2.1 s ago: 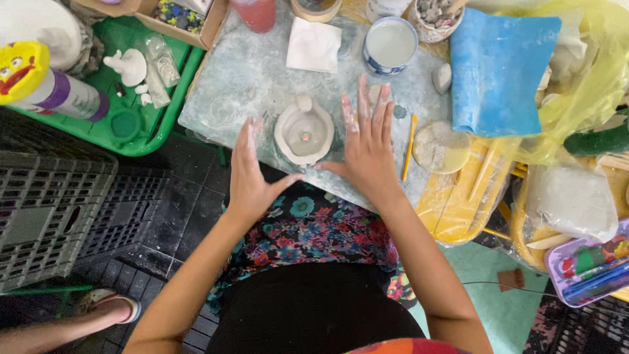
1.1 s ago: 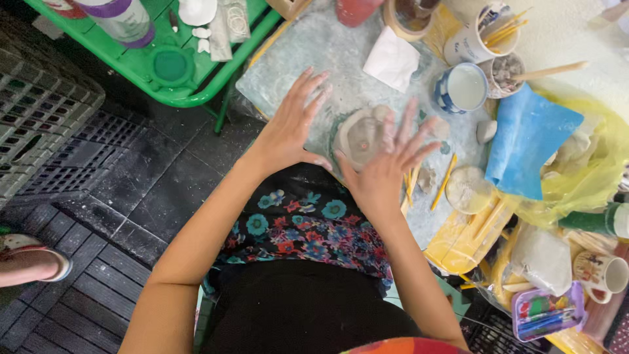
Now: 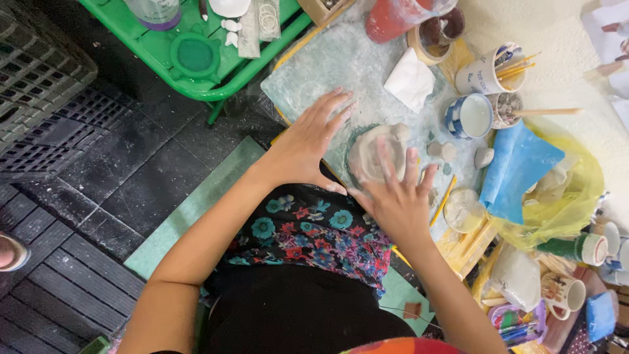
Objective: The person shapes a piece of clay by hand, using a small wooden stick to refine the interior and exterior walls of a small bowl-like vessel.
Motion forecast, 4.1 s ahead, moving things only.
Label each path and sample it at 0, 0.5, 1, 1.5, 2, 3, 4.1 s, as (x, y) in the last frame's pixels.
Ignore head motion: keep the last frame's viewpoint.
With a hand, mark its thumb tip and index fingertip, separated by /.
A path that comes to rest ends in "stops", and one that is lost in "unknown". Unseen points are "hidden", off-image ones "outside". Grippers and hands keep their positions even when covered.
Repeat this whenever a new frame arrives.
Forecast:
left hand: (343, 193)/(353, 106) (329, 188)/(349, 106) (331, 184)/(344, 107) (330, 159)/(335, 98) (338, 146)/(344, 113) (355, 175)/(349, 137) (365, 195)/(368, 130)
right hand: (353, 185)/(356, 160) (360, 195)/(349, 164) (360, 183)/(355, 149) (343, 196)/(350, 161) (348, 215)/(357, 188) (382, 202)/(408, 177) (377, 206)/(446, 165)

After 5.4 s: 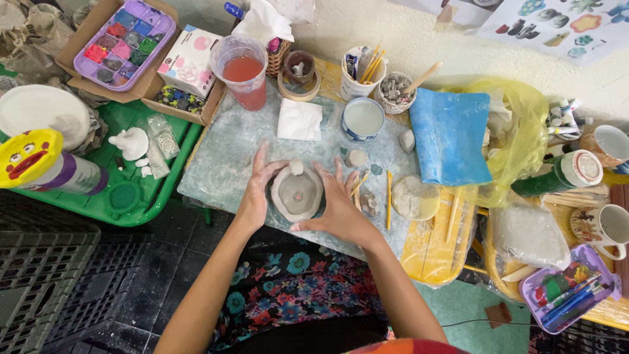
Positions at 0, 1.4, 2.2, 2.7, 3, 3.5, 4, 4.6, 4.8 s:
left hand: (255, 170)/(272, 144) (279, 238)/(259, 191) (225, 188)/(250, 153) (215, 187)/(242, 154) (211, 188)/(238, 154) (233, 169)/(266, 142) (239, 160)/(268, 133) (245, 158)/(269, 131) (245, 159)/(270, 132)
right hand: (294, 230)/(319, 163) (286, 259)/(319, 187) (273, 263)/(288, 212) (271, 251)/(278, 203) (268, 234)/(283, 186) (305, 232)/(304, 201) (302, 179)/(307, 164) (303, 182)/(299, 165) (300, 180)/(299, 164)

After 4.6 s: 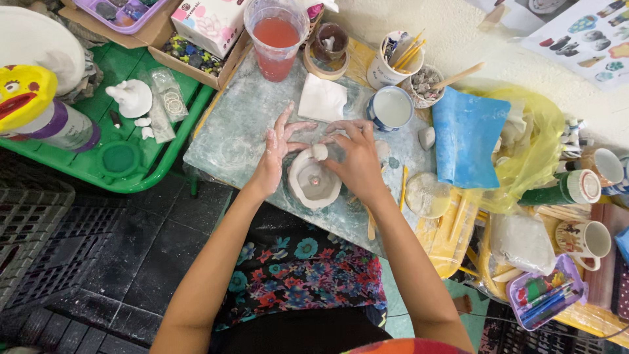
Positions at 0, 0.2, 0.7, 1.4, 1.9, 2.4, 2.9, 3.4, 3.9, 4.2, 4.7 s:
small grey clay bowl: (314, 177) (315, 177) (315, 176) (316, 180) (317, 181) (326, 177) stops
left hand: (267, 129)/(292, 103) (268, 130)/(292, 104) (269, 131)/(301, 110) (272, 134)/(297, 110) (274, 134)/(297, 112) (313, 172)/(317, 145) (318, 177)/(313, 148) (302, 166)/(300, 143) (305, 158)/(310, 142) (305, 171)/(301, 150) (310, 156)/(309, 147)
right hand: (322, 163)/(322, 145) (319, 161)/(322, 144) (318, 159)/(319, 142) (321, 171)/(323, 141) (318, 170)/(322, 143) (321, 181)/(333, 147) (325, 181)/(339, 145) (348, 179)/(356, 152) (339, 176)/(338, 149) (339, 172)/(348, 156) (335, 156)/(342, 152)

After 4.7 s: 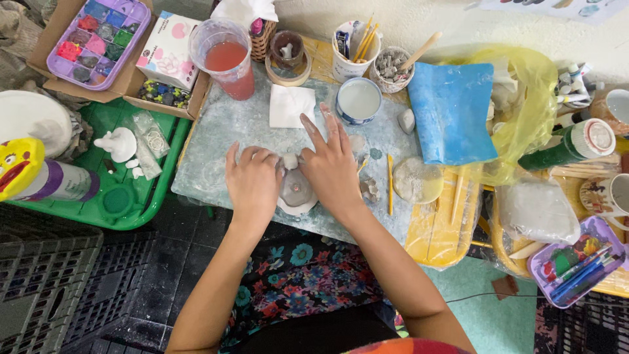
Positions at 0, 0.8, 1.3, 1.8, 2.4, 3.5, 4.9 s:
left hand: (281, 170)/(278, 161) (281, 172)/(275, 159) (283, 174)/(273, 158) (274, 181)/(262, 170) (277, 179)/(267, 168) (283, 204)/(267, 172) (280, 200)/(262, 165)
right hand: (304, 165)/(311, 160) (306, 179)/(314, 148) (307, 189)/(316, 153) (305, 188)/(316, 153) (303, 166)/(313, 158) (326, 201)/(325, 176) (321, 202)/(327, 166)

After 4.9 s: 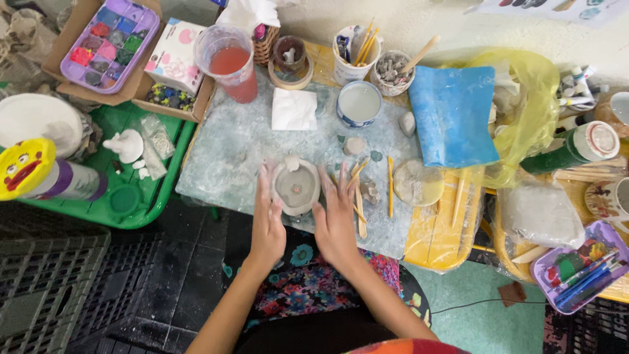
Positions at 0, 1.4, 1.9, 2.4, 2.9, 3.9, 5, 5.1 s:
left hand: (278, 199)/(260, 165) (288, 242)/(286, 208) (276, 227)/(261, 193) (286, 218)/(236, 171) (281, 218)/(224, 165) (287, 226)/(261, 181) (269, 222)/(255, 190) (268, 213)/(251, 183)
right hand: (319, 202)/(324, 167) (297, 245)/(296, 212) (305, 235)/(305, 201) (304, 225)/(330, 173) (313, 214)/(333, 150) (309, 223)/(319, 163) (309, 217)/(321, 184) (308, 206)/(321, 174)

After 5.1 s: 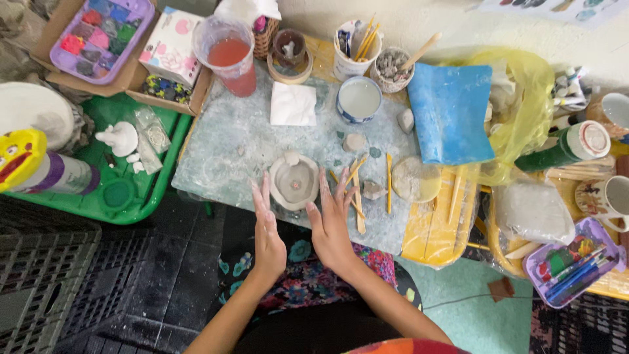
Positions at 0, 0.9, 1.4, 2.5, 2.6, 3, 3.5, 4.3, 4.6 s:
left hand: (269, 211)/(252, 179) (255, 214)/(237, 183) (268, 228)/(242, 196) (251, 149)/(265, 131) (247, 151)/(263, 132) (287, 186)/(268, 149) (279, 190)/(271, 160) (279, 167)/(276, 162) (268, 183)/(260, 181)
right hand: (309, 204)/(323, 171) (325, 205)/(326, 176) (313, 232)/(326, 190) (315, 172)/(301, 153) (314, 173)/(300, 156) (312, 191)/(319, 160) (312, 189)/(312, 158) (307, 162)/(312, 154) (303, 176)/(318, 168)

